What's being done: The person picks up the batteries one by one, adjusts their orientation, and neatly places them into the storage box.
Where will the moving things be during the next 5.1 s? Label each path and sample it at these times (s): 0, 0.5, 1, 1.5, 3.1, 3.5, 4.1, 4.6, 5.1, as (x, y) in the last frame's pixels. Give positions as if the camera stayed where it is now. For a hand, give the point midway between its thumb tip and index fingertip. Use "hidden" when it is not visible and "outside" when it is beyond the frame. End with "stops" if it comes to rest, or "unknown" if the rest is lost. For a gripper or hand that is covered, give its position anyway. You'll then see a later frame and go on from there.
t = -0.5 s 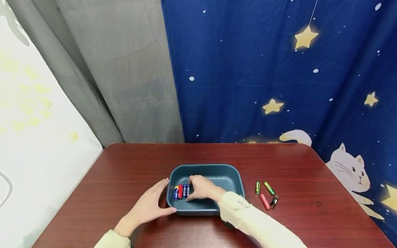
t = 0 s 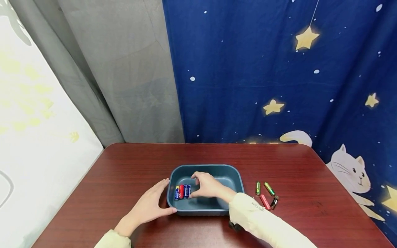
black battery: (274, 202) (274, 202) (274, 202) (274, 202) (275, 202) (275, 199) (257, 178) (236, 176) (217, 178)
right hand: (187, 188) (204, 178) (232, 172) (263, 183) (272, 205) (271, 201) (254, 181) (232, 178) (213, 179)

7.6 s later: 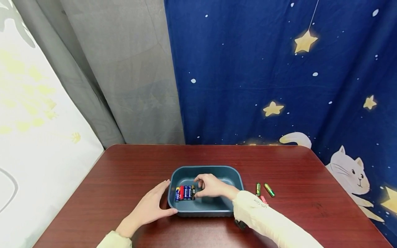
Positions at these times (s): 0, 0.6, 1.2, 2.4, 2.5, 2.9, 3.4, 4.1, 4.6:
green and gold battery: (270, 190) (270, 190) (270, 190) (270, 190) (270, 190) (270, 190) (269, 187) (266, 181) (257, 177)
right hand: (191, 190) (206, 181) (241, 181) (268, 191) (267, 191) (266, 192) (265, 191) (262, 184) (253, 180)

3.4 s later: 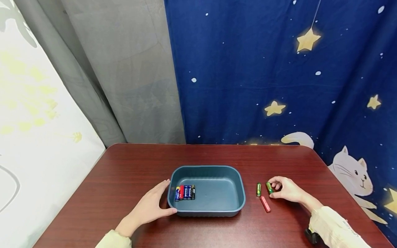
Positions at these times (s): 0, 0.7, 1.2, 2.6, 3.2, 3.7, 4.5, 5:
green and gold battery: (270, 188) (266, 181) (258, 178) (219, 179) (209, 180) (203, 186) (197, 191) (197, 192)
right hand: (266, 191) (263, 185) (253, 180) (214, 181) (204, 183) (199, 189) (193, 194) (193, 194)

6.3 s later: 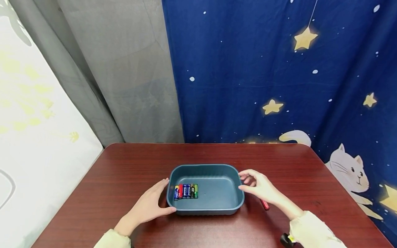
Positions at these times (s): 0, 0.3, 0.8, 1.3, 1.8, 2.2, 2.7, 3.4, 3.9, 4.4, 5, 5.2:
pinkish-red battery: (265, 204) (265, 204) (265, 204) (264, 201) (264, 202) (265, 200) (264, 189) (244, 176) (229, 176) (215, 180) (206, 184) (204, 185)
right hand: (236, 182) (249, 186) (260, 198) (259, 203) (260, 204) (261, 204) (260, 192) (240, 178) (224, 178) (210, 182) (200, 187) (199, 188)

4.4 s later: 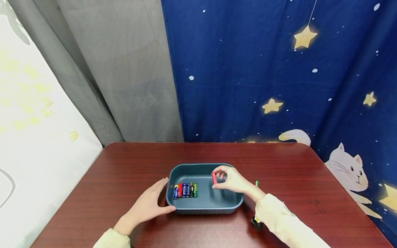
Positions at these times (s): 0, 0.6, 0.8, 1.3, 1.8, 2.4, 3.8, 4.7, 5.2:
pinkish-red battery: (215, 179) (205, 183) (203, 184) (201, 187) (200, 190) stops
right hand: (209, 181) (200, 186) (198, 187) (195, 190) (194, 193) (193, 190) (216, 180) (247, 180) (255, 187)

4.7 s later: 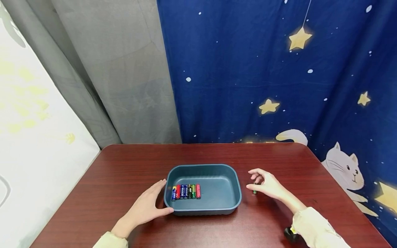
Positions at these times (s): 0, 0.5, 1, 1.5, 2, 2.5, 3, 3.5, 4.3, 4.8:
green and black battery: (254, 189) (254, 189) (254, 186) (254, 186) (251, 177) (238, 174) (223, 176) (212, 182) (204, 190) (201, 191)
right hand: (245, 180) (253, 187) (251, 189) (250, 189) (246, 180) (233, 177) (219, 179) (208, 184) (200, 192) (197, 194)

